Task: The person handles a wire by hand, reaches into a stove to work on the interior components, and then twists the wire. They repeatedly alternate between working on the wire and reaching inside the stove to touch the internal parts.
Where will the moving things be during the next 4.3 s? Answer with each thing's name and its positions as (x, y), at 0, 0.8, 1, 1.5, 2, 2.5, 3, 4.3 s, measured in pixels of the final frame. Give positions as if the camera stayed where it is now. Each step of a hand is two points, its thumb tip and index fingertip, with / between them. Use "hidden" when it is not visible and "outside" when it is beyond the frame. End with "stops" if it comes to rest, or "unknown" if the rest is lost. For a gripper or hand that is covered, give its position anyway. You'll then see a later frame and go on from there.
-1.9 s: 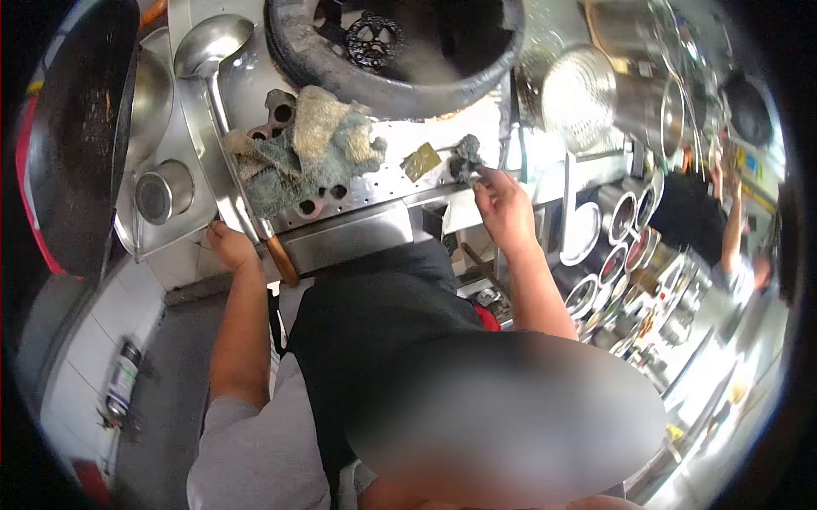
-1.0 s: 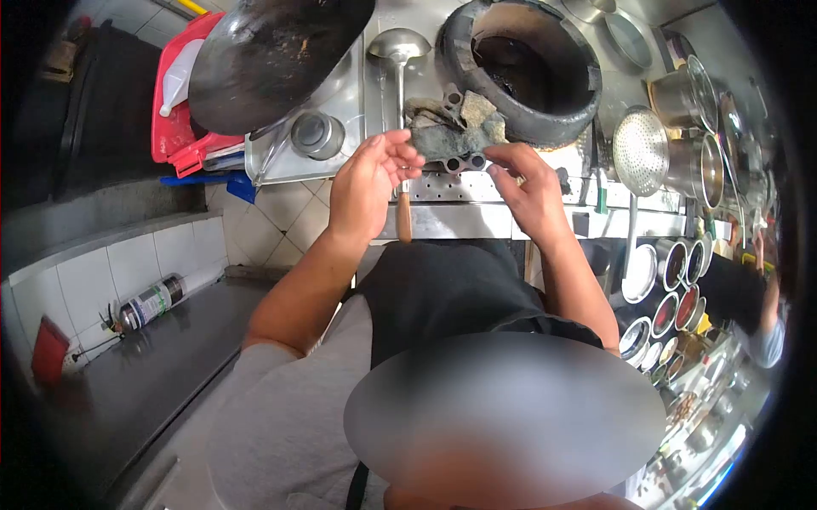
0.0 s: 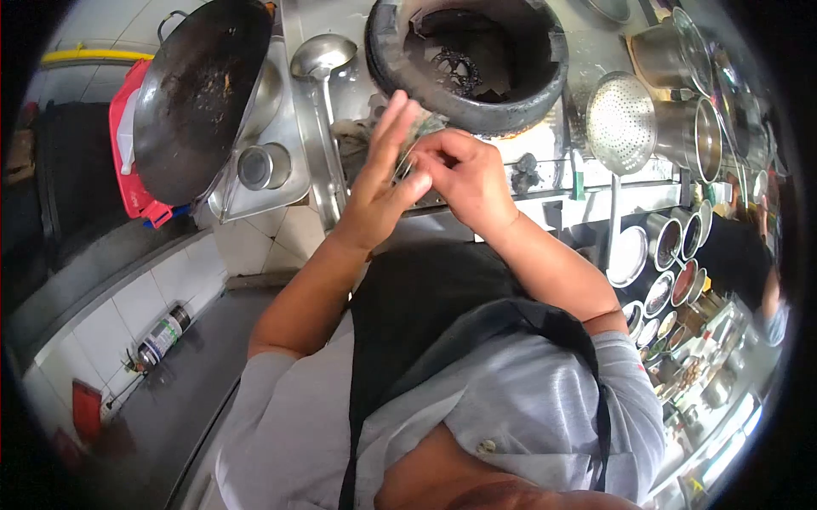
thin metal wire: (406, 161) (500, 134) (516, 88) (503, 86) (478, 74) (465, 74) (470, 58) hidden
left hand: (421, 161)/(411, 102) (482, 63)/(502, 92) (498, 69)/(504, 93) (473, 88)/(480, 86) (466, 75)/(461, 90) (463, 85)/(458, 87) (294, 184)/(298, 181) (332, 200)/(312, 210)
right hand: (417, 155)/(421, 148) (521, 107)/(527, 93) (526, 90)/(530, 77) (513, 86)/(497, 68) (489, 69)/(487, 63) (476, 54)/(472, 58) (469, 62)/(468, 57) (453, 52)/(457, 55)

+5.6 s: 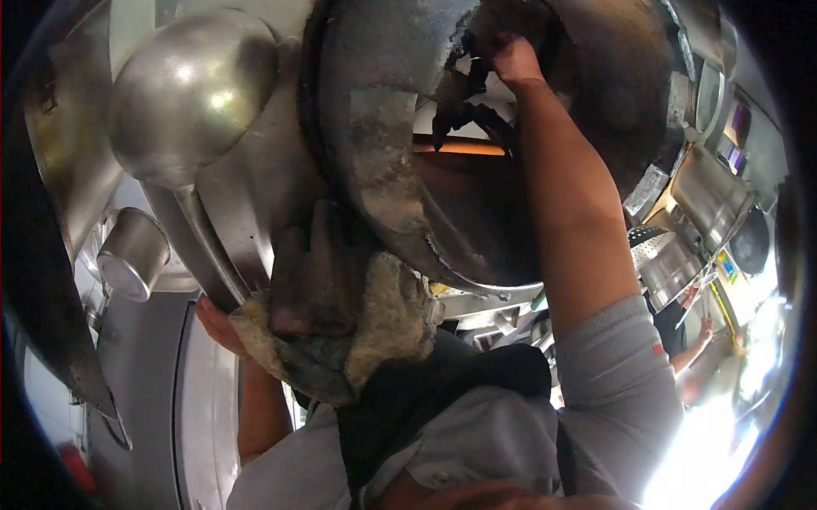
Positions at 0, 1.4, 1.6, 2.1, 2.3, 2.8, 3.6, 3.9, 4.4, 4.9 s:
right hand: (482, 40)/(485, 38) (497, 54)/(488, 50) (493, 48)/(489, 44) (482, 43)/(486, 43) (492, 50)/(493, 49) (497, 76)/(494, 70) (495, 68)/(497, 64) stops

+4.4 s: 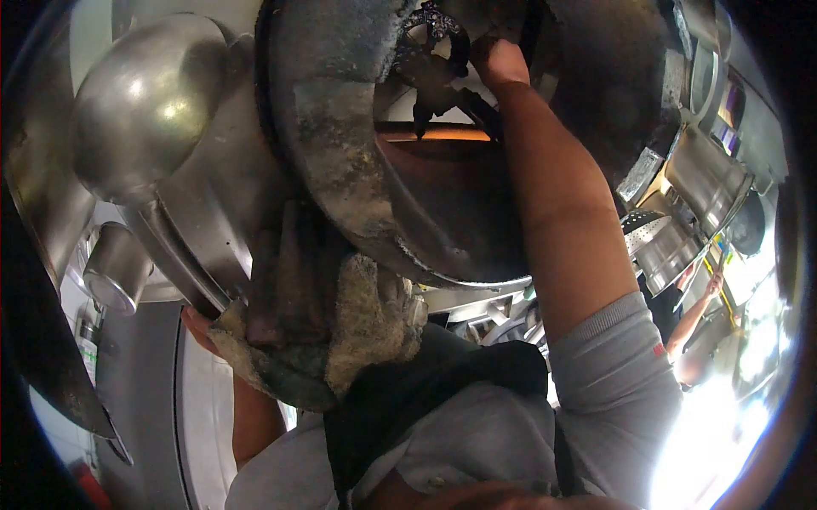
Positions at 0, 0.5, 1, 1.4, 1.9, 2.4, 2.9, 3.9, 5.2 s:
thin metal wire: hidden hidden hidden (499, 48) (489, 55) (477, 50) hidden hidden hidden
right hand: (474, 46)/(478, 46) (476, 46)/(475, 44) (465, 35)/(475, 39) (515, 31)/(515, 22) (506, 44)/(505, 38) (481, 52)/(480, 53) (476, 57)/(474, 50) (474, 55)/(479, 48) (475, 61)/(478, 57)

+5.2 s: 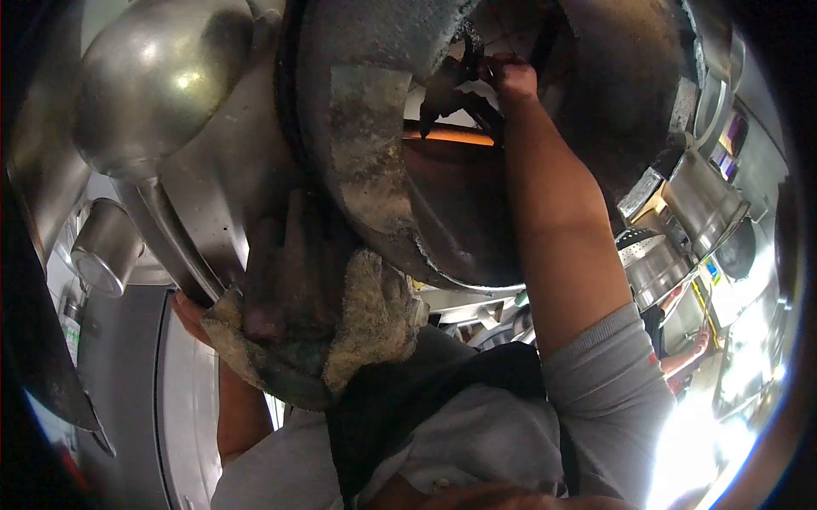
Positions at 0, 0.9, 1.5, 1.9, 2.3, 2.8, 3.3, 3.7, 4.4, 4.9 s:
thin metal wire: hidden hidden (640, 370) (599, 485) (575, 466) (555, 448) (564, 187) hidden hidden hidden
right hand: (487, 67)/(490, 63) (496, 43)/(499, 38) (674, 356)/(694, 343) (610, 471)/(628, 463) (588, 456)/(609, 449) (575, 434)/(581, 418) (588, 137)/(584, 126) (501, 57)/(504, 55) (495, 68)/(490, 59) (493, 57)/(496, 54)

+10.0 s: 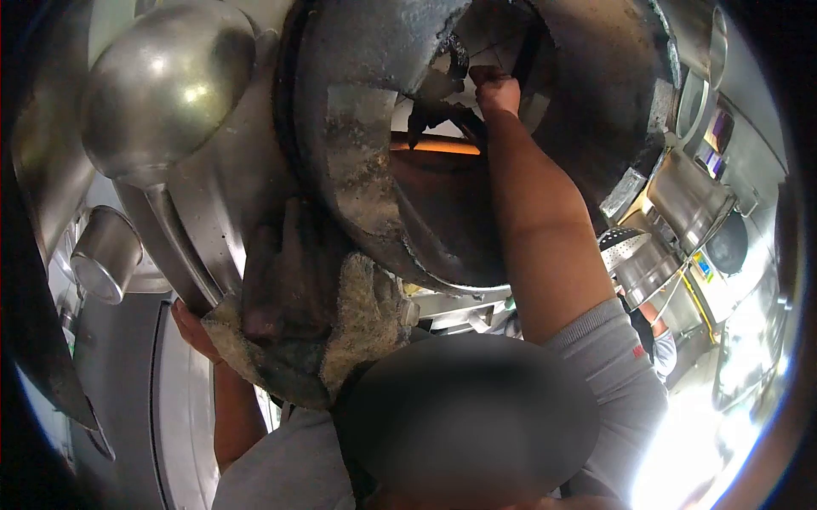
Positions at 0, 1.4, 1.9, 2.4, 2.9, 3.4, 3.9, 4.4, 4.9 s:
right hand: (479, 73)/(479, 72) (470, 64)/(476, 66) (465, 63)/(471, 66) (477, 66)/(481, 69) (469, 67)/(473, 64) (468, 64)/(473, 63) (473, 66)/(476, 64) (471, 65)/(474, 65) (466, 62)/(473, 63)

